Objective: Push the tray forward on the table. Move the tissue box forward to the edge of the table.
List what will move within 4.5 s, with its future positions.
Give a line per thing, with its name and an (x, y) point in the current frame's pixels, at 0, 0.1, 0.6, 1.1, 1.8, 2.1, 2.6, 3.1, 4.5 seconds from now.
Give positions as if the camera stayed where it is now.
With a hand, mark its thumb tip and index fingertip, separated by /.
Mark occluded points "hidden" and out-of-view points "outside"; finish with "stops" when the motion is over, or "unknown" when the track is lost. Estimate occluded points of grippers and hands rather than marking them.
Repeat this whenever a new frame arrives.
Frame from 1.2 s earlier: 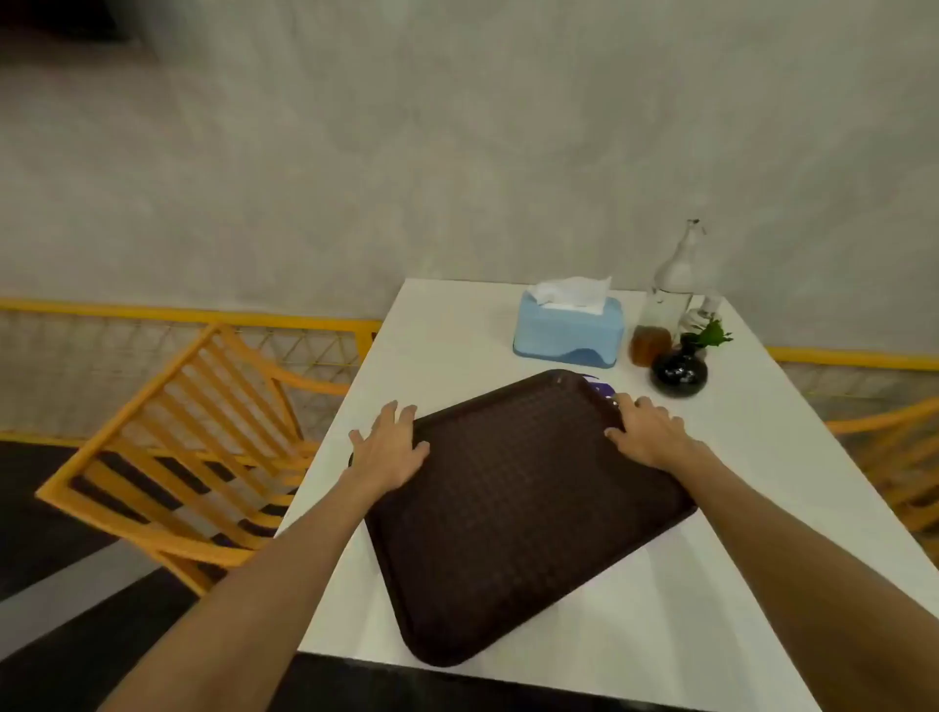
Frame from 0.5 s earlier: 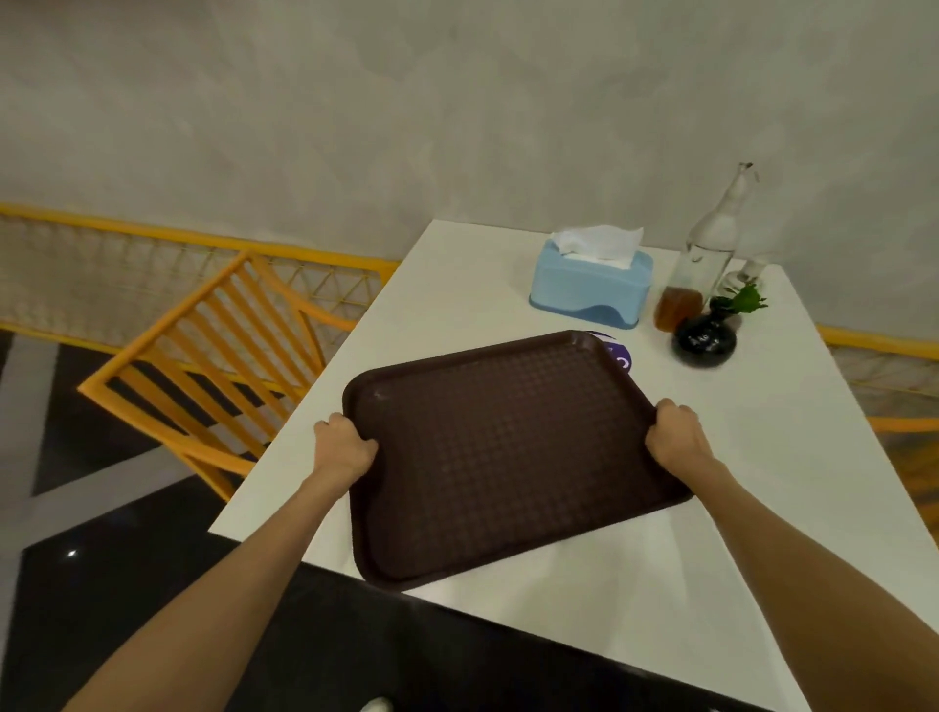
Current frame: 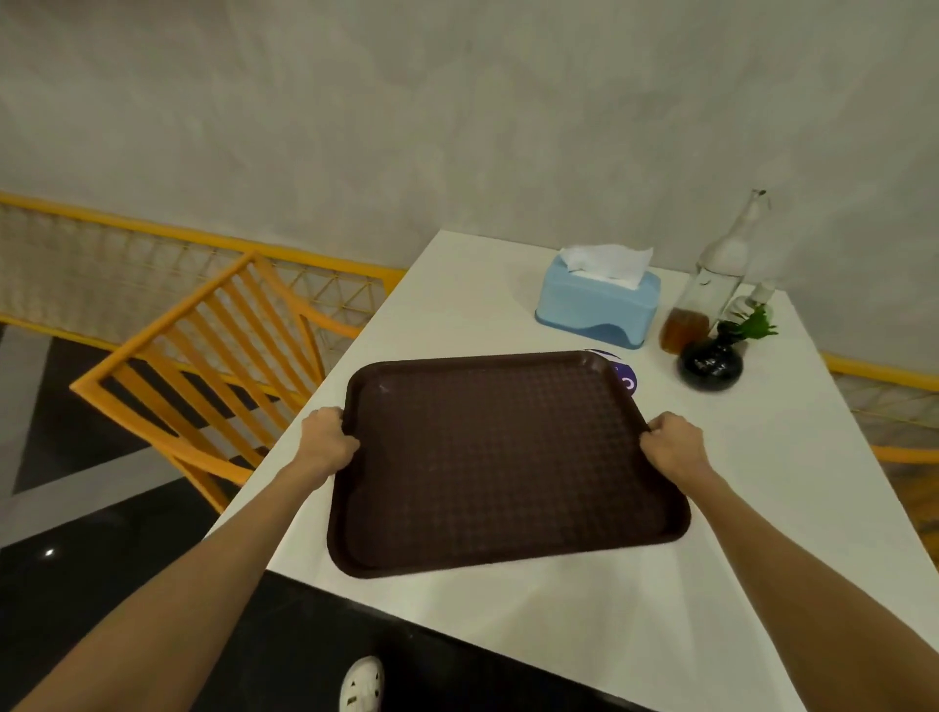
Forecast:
dark brown plastic tray: (499, 458) (495, 450) (478, 408) (476, 397) stops
light blue tissue box: (597, 301) (597, 301) (597, 301) (597, 301) (597, 301) (597, 301) (598, 300) (542, 288) (481, 234)
left hand: (352, 441)/(344, 426) (351, 426)/(343, 413) (360, 351)/(361, 337) (364, 338)/(366, 324) (367, 348)/(368, 331) (417, 299)/(411, 277) (567, 262)/(550, 263) (512, 260)/(502, 265) (456, 205)/(442, 216)
right hand: (650, 436)/(647, 443) (645, 430)/(641, 435) (606, 410)/(611, 430) (599, 407)/(609, 421) (604, 405)/(619, 410) (622, 367)/(633, 368) (625, 299)/(650, 289) (569, 277)/(583, 265) (504, 224)/(512, 212)

